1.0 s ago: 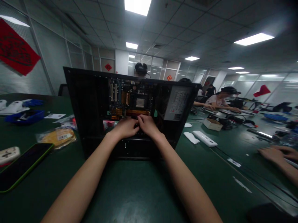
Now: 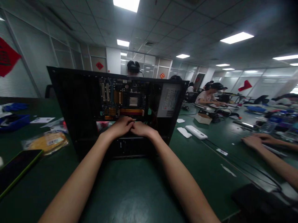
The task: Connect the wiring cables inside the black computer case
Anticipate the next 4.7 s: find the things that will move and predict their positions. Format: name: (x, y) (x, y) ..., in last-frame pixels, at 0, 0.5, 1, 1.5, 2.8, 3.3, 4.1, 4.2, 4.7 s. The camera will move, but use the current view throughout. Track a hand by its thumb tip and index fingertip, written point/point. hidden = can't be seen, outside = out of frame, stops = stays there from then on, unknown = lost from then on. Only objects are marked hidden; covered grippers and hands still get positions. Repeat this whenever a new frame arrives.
multicolored power cable bundle with connector: (132, 125) (129, 118) (128, 126) (126, 127) (127, 124) (131, 121) (130, 120) stops
left hand: (133, 123)/(134, 125) (125, 108)/(128, 115) (124, 110)/(128, 106) (123, 109)/(125, 103) (118, 105)/(124, 113) (128, 112)/(130, 114) (126, 113)/(129, 115) (125, 113)/(127, 114) (123, 112)/(126, 111)

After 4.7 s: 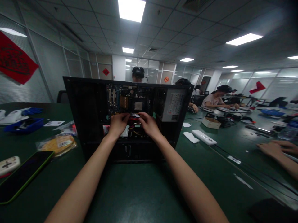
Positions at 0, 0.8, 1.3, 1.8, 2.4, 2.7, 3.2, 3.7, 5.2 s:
multicolored power cable bundle with connector: (134, 123) (136, 130) (137, 129) (137, 128) (136, 128) (136, 129) (136, 129) (136, 129) (136, 131)
left hand: (129, 115)/(131, 115) (132, 129)/(137, 132) (132, 129)/(136, 128) (132, 128)/(134, 129) (131, 127)/(133, 128) (132, 127)/(133, 128) (132, 126)/(132, 130) (131, 127)/(132, 131) (131, 131)/(130, 135)
right hand: (139, 118)/(137, 114) (143, 127)/(141, 128) (142, 127)/(141, 127) (142, 127)/(141, 127) (142, 127)/(141, 128) (142, 127)/(141, 128) (142, 127)/(141, 128) (142, 127)/(141, 128) (139, 137)/(139, 137)

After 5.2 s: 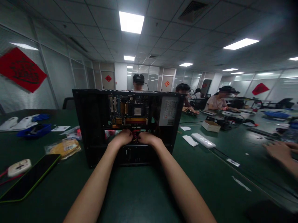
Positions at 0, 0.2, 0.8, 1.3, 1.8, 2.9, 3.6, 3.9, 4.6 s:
left hand: (132, 134)/(131, 139) (133, 136)/(133, 136) (122, 153)/(117, 147) (120, 146)/(118, 142) (92, 112)/(87, 108) (82, 105)/(83, 113) (81, 107)/(81, 114) (84, 107)/(83, 113) (85, 106)/(81, 110)
right hand: (139, 140)/(139, 141) (139, 140)/(138, 141) (142, 126)/(145, 130) (173, 100)/(183, 92) (178, 100)/(176, 103) (186, 99)/(181, 103) (179, 99)/(175, 103) (179, 99)/(176, 104) (180, 97)/(177, 99)

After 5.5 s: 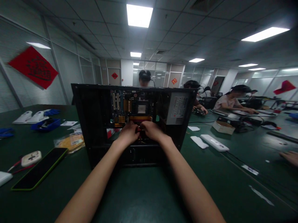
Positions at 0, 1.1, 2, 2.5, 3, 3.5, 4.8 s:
multicolored power cable bundle with connector: (141, 131) (139, 136) (139, 126) (139, 126) (139, 131) (140, 133) (140, 133)
left hand: (138, 132)/(138, 131) (135, 129)/(138, 130) (136, 118)/(137, 121) (137, 119)/(139, 120) (136, 128)/(138, 131) (136, 129)/(137, 133) (136, 129)/(135, 135)
right hand: (145, 127)/(140, 128) (137, 142)/(139, 146) (143, 119)/(141, 121) (142, 121)/(140, 123) (142, 126)/(140, 129) (143, 129)/(143, 133) (145, 131)/(143, 133)

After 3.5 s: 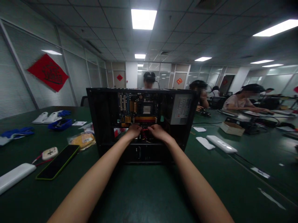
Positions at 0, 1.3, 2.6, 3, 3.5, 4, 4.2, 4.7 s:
left hand: (141, 129)/(142, 132) (141, 129)/(141, 134) (142, 130)/(142, 132) (143, 129)/(141, 133) (143, 128)/(141, 131) (142, 127)/(141, 131) (142, 126)/(141, 126) (145, 131)/(144, 130)

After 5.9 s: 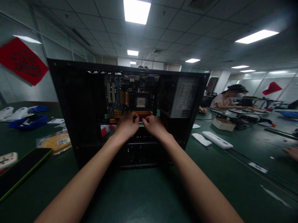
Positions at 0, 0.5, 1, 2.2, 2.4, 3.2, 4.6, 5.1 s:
multicolored power cable bundle with connector: (141, 128) (142, 138) (142, 134) (140, 128) stops
left hand: (137, 119)/(139, 120) (140, 129)/(141, 132) (140, 129)/(140, 128) (135, 120)/(137, 121) (135, 124)/(138, 124) (134, 121)/(136, 118) (134, 126)/(136, 127) (133, 126)/(134, 126)
right hand: (142, 121)/(143, 126) (144, 149)/(146, 151) (140, 139)/(140, 141) (143, 122)/(140, 125) (144, 126)/(140, 128) (146, 123)/(141, 119) (145, 127)/(142, 128) (146, 126)/(143, 128)

